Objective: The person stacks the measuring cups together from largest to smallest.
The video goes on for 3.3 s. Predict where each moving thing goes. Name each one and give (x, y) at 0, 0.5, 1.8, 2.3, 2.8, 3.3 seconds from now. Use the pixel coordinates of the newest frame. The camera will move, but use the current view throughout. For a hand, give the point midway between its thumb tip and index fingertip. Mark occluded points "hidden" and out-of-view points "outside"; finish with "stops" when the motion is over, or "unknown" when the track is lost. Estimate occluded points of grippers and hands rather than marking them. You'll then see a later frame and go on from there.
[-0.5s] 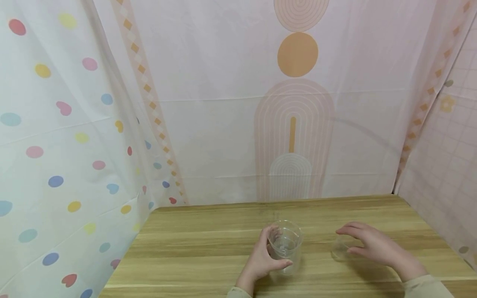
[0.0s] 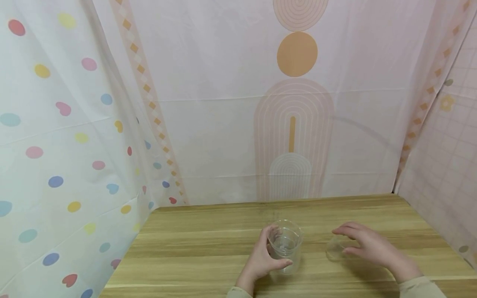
small clear measuring cup: (338, 247) (334, 247) (328, 243) (326, 236) (321, 226) (318, 222)
right hand: (326, 239) (323, 239) (317, 235) (314, 229) (312, 221) (309, 217)

